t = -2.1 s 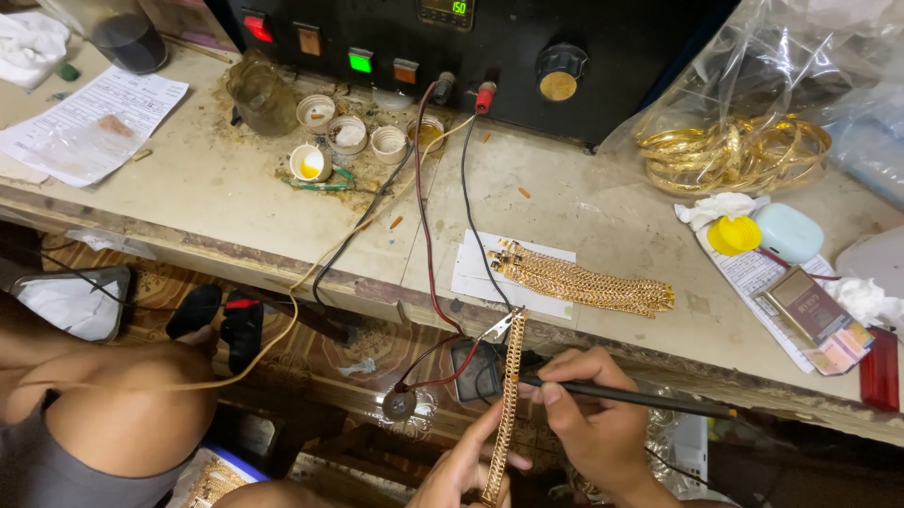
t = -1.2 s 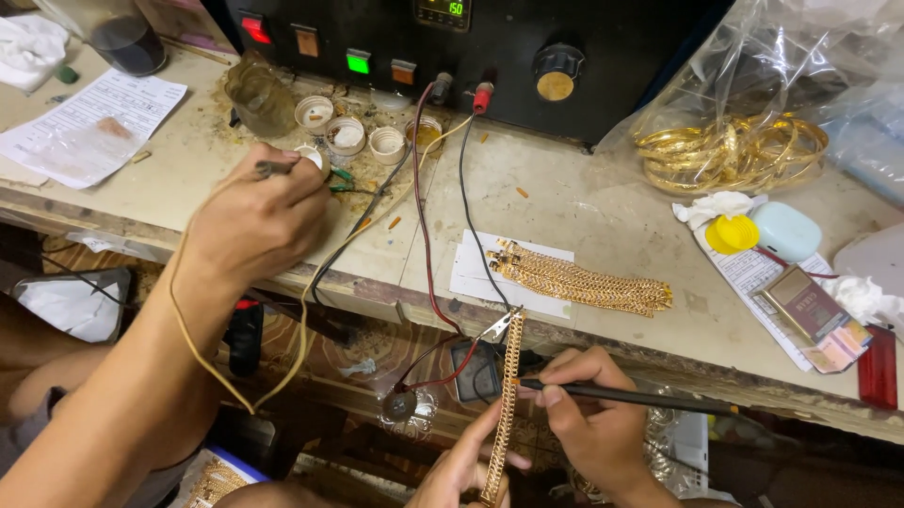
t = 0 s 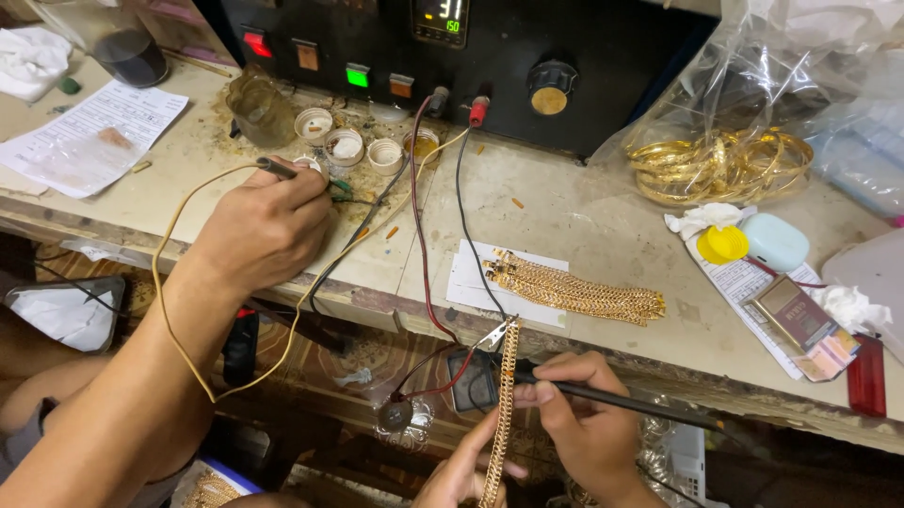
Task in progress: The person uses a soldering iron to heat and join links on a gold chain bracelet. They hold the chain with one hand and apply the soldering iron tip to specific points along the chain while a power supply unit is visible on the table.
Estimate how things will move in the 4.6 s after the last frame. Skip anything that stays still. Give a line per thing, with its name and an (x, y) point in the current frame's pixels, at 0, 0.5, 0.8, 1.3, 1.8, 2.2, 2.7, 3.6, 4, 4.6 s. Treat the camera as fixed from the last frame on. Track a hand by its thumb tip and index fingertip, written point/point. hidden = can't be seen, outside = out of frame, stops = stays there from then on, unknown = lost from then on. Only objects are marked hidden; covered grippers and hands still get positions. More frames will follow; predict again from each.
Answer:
left hand: (517, 506)/(499, 404) outside/(500, 406) outside/(501, 407) outside/(502, 408) outside/(511, 403) outside/(518, 396) outside/(514, 397) outside/(510, 405) stops

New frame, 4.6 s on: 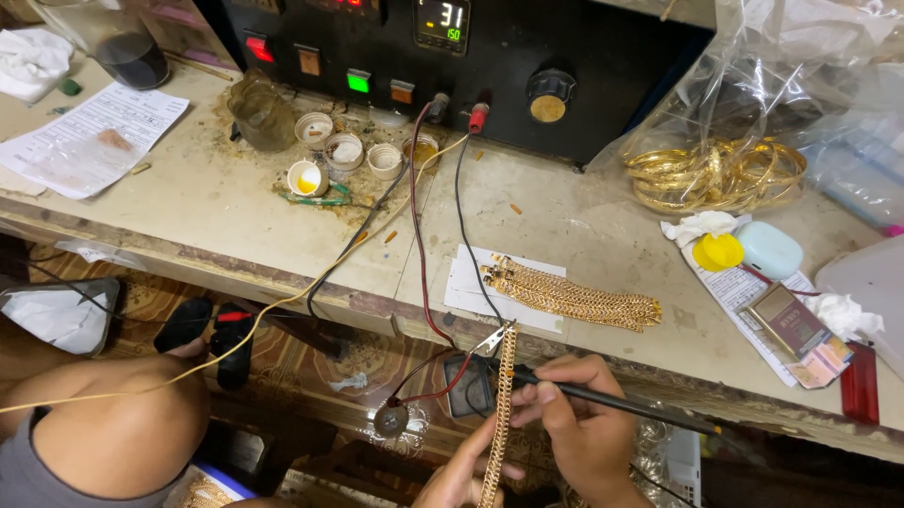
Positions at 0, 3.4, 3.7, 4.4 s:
gold chain bracelet: (503, 419) (462, 392) (455, 395) (458, 401)
black pen-shaped soldering iron: (619, 404) (627, 365) (612, 376) (603, 380)
left hand: outside/(505, 407) (405, 469)/(407, 458) (402, 470)/(404, 457) (421, 467)/(423, 463)
right hand: (542, 383)/(541, 380) (556, 351)/(556, 344) (542, 358)/(539, 360) (531, 359)/(529, 358)

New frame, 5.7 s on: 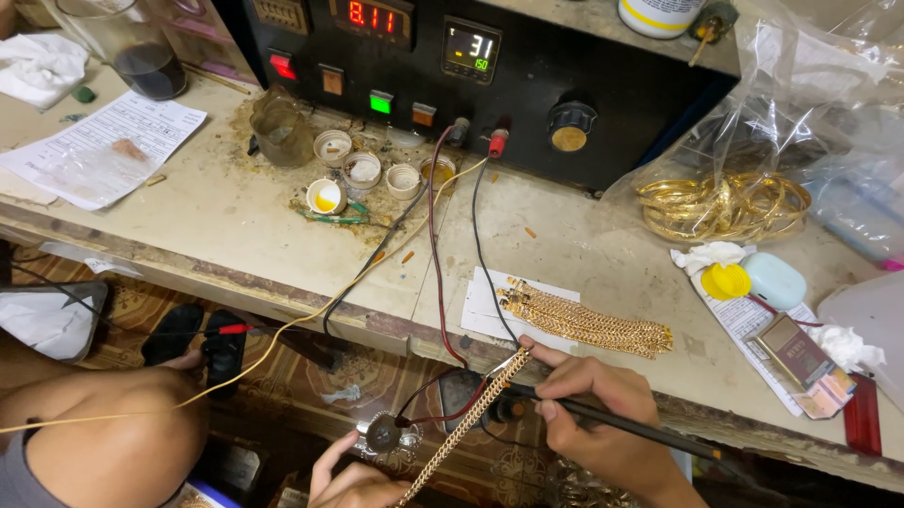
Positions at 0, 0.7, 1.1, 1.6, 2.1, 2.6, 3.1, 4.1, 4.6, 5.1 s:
black pen-shaped soldering iron: (616, 421) (617, 417) (622, 418) (623, 414) (622, 410) (622, 414) (622, 416) (622, 413) (628, 406) (626, 405)
right hand: (541, 398)/(541, 399) (543, 393)/(541, 391) (549, 392)/(549, 394) (549, 389)/(553, 390) (549, 388)/(554, 389) (549, 390)/(553, 392) (548, 391)/(551, 394) (550, 390)/(551, 392) (557, 384)/(559, 384) (555, 380)/(559, 383)

